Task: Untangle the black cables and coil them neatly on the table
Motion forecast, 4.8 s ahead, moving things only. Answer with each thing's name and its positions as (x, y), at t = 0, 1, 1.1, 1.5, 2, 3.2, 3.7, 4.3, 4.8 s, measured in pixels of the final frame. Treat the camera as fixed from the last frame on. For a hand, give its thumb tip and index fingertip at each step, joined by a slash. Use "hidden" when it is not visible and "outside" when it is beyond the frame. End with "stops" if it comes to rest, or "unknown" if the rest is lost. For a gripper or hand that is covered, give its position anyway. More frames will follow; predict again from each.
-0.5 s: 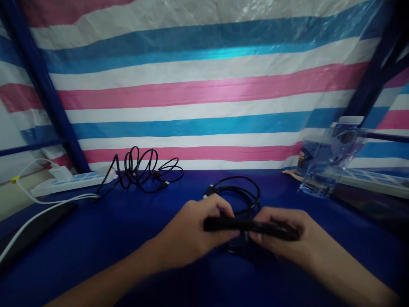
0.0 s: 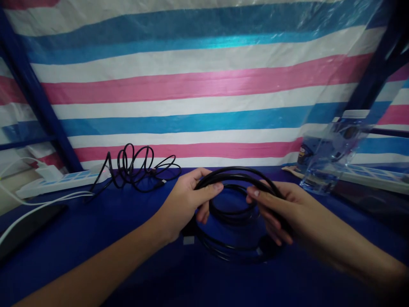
thick black coiled cable: (238, 213) (235, 213) (235, 215) (232, 226) (234, 226) (232, 201) (230, 202) (235, 207) (236, 198)
left hand: (223, 187)/(217, 188) (211, 195)/(213, 185) (209, 192)/(215, 188) (208, 191)/(212, 211) (212, 194)/(212, 213) (222, 185)/(215, 184) (221, 185)/(215, 182) (221, 180)/(219, 177) (230, 170)/(222, 176)
right hand: (243, 190)/(261, 218) (259, 201)/(249, 211) (255, 200)/(248, 212) (244, 221)/(232, 217) (249, 217)/(247, 237) (245, 182)/(241, 185) (240, 188)/(238, 186) (242, 183)/(242, 182) (238, 165)/(234, 164)

